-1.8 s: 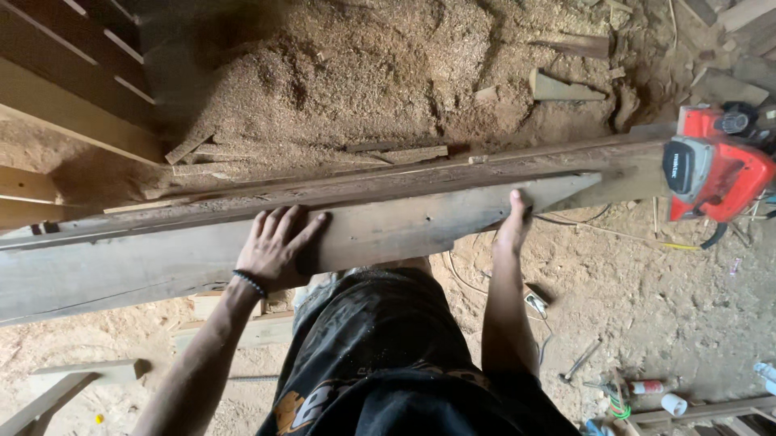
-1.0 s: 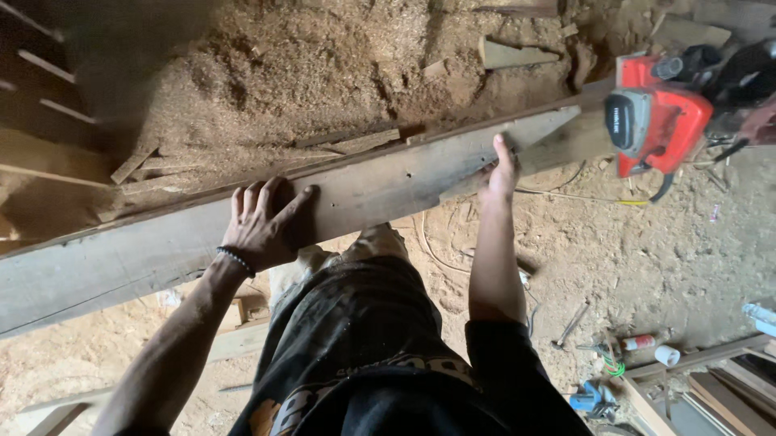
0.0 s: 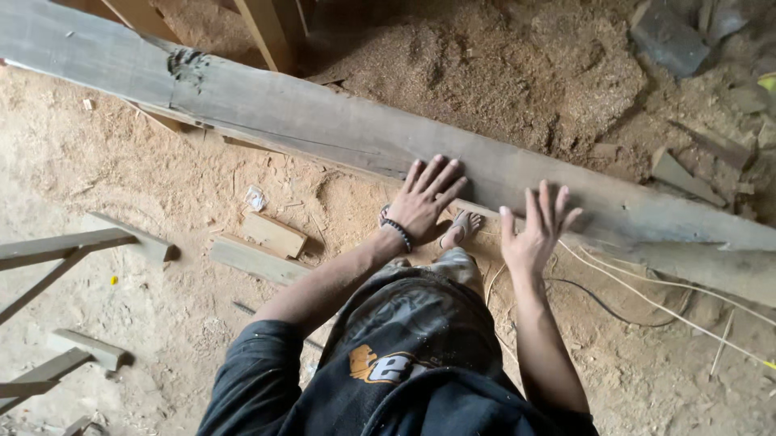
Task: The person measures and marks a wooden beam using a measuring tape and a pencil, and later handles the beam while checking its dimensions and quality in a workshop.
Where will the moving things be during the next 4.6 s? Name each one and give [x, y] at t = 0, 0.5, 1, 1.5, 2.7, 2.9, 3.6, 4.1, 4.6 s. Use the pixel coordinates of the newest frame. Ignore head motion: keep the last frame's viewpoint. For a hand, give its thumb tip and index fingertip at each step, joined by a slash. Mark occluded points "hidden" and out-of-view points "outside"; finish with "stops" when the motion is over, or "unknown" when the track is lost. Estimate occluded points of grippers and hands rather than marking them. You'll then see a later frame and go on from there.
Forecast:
long weathered wooden beam with tapered end: [346, 131] [326, 128] [393, 121] stops
left hand: [451, 230]/[468, 185] [367, 200]/[370, 147] [368, 182]/[384, 115] [371, 182]/[381, 125] [489, 237]/[507, 216] [558, 296]/[571, 287] outside outside outside
right hand: [503, 212]/[529, 195] [437, 208]/[456, 160] [434, 208]/[453, 141] [434, 202]/[450, 141] [513, 239]/[555, 217] [597, 269]/[611, 264] outside outside outside

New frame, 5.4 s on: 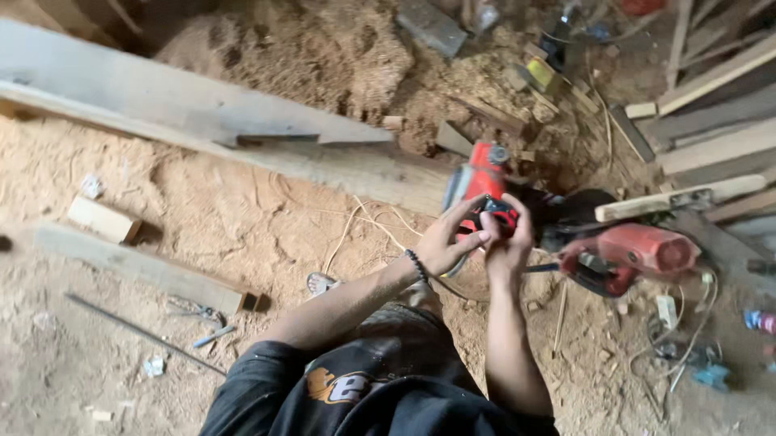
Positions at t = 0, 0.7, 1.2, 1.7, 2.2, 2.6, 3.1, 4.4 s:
red and black tape measure: [495, 218] [203, 257] [139, 161] [111, 113] [101, 106] [25, 85] outside outside
left hand: [490, 241]/[488, 201] [210, 273]/[204, 236] [153, 169]/[150, 168] [110, 118]/[104, 115] [76, 98]/[81, 96] outside outside outside
right hand: [489, 215]/[511, 199] [226, 255]/[228, 250] [247, 156]/[252, 159] [259, 144]/[264, 151] [243, 137]/[238, 144] [229, 137]/[223, 141] [233, 144]/[227, 140] outside/[22, 23]

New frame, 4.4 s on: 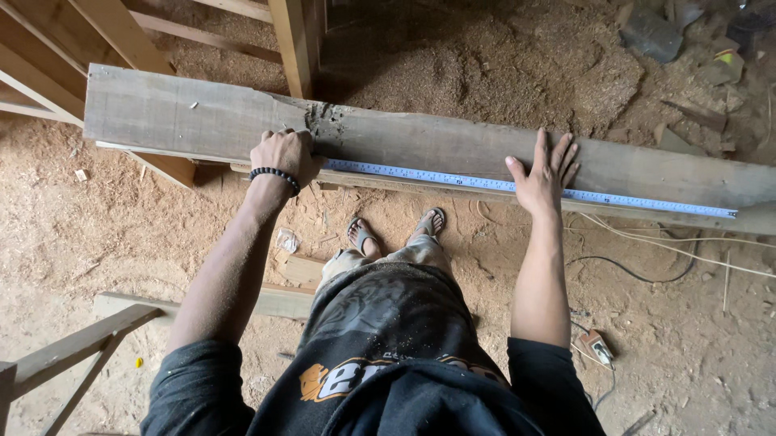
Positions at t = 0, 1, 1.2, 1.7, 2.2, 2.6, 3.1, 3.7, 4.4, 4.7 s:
red and black tape measure: [303, 160] [300, 156] [301, 157] [304, 157] [304, 156] [300, 160] [303, 161] [303, 163] [293, 202] [291, 200]
left hand: [322, 169]/[308, 162] [322, 169]/[306, 158] [322, 172]/[305, 157] [323, 164]/[307, 158] [320, 165]/[303, 160] [319, 168]/[303, 155] [323, 169]/[309, 160] [320, 175]/[307, 170] [321, 200]/[297, 157] [321, 201]/[296, 157]

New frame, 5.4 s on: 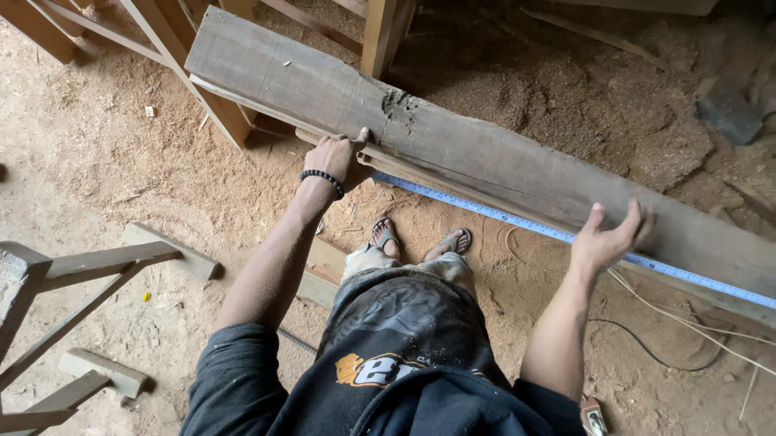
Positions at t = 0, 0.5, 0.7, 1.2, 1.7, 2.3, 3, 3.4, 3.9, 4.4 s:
red and black tape measure: [354, 170] [357, 174] [364, 183] [350, 221] [402, 214] [410, 176] [417, 143] [490, 160] [483, 173] [486, 178]
left hand: [371, 173]/[368, 135] [375, 183]/[372, 146] [383, 191]/[380, 173] [368, 230]/[371, 225] [427, 211]/[419, 192] [378, 169]/[371, 148] [404, 186]/[374, 142] [400, 193]/[375, 146] [347, 138]/[339, 122] [238, 57]/[193, 46]
right hand: [602, 213]/[633, 205] [647, 253]/[645, 254] [669, 261]/[669, 255] [697, 211]/[696, 208] [488, 160]/[480, 159] [402, 154]/[401, 161] [395, 133]/[401, 132] [469, 146]/[475, 148] [474, 153]/[478, 161] [474, 157]/[480, 168]

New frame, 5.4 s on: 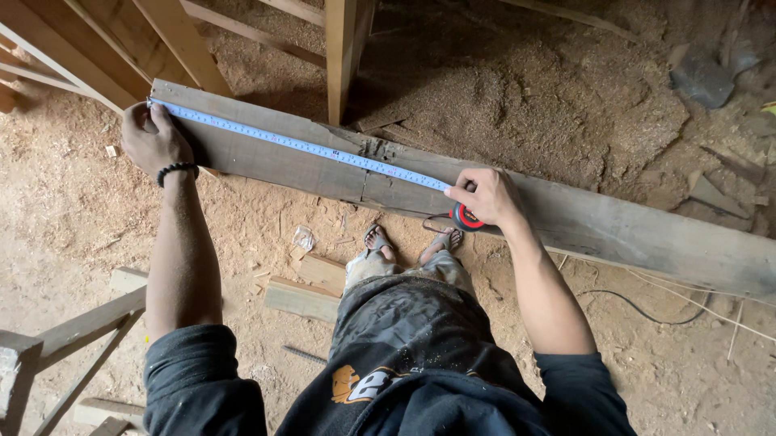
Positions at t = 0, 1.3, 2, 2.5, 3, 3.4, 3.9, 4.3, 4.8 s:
long weathered wooden beam with tapered end: [497, 201] [497, 201] [497, 201] [493, 194] [494, 212] [511, 237] [556, 204] [554, 202] [517, 209]
red and black tape measure: [469, 216] [526, 305] [500, 289] [511, 274] [511, 280] [542, 291] [541, 259] [526, 326] [504, 384]
left hand: [153, 105]/[150, 107] outside/[321, 10] [488, 242]/[487, 233] [312, 211]/[343, 129] [301, 233]/[335, 168] [331, 318]/[338, 252] [349, 341]/[348, 300] [361, 357]/[338, 328] [401, 383]/[365, 357]
right hand: [449, 197]/[460, 204] [500, 300]/[504, 267] [487, 284]/[500, 241] [513, 245]/[508, 244] [524, 252]/[513, 266] [557, 263]/[564, 292] [555, 226]/[553, 236] [511, 301]/[508, 304] [476, 381]/[473, 367]

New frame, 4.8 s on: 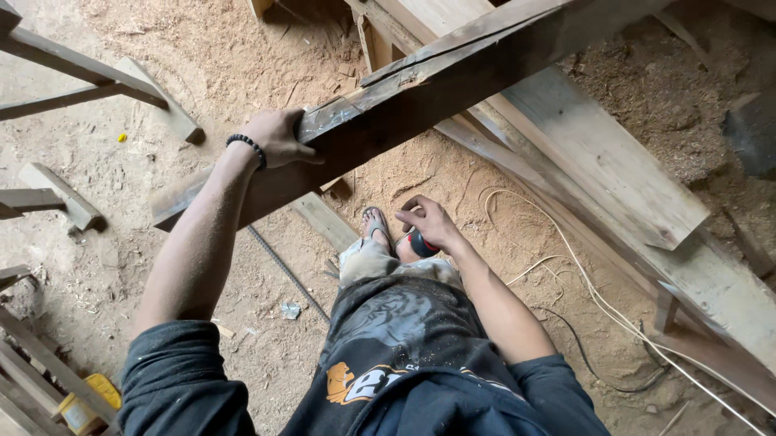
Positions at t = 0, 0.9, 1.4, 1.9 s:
long weathered wooden beam with tapered end: [521, 42] [487, 48] [500, 92] [529, 106]
red and black tape measure: [423, 242] [377, 264] [482, 297] [523, 311]
left hand: [325, 169]/[305, 136] [329, 233]/[326, 220] [428, 281]/[411, 267] [465, 293]/[444, 282]
right hand: [397, 221]/[401, 217] [350, 251]/[362, 231] [455, 283]/[454, 266] [501, 305]/[497, 282]

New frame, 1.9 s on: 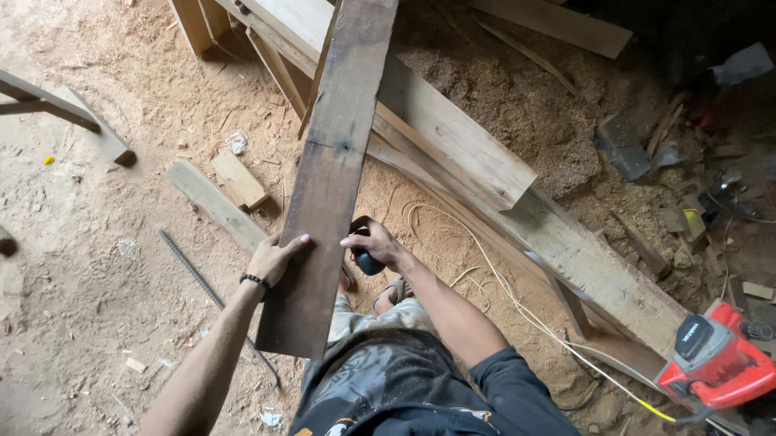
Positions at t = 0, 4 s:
long weathered wooden beam with tapered end: [352, 73] [451, 135]
red and black tape measure: [369, 259] outside
right hand: [341, 248]/[348, 235] outside

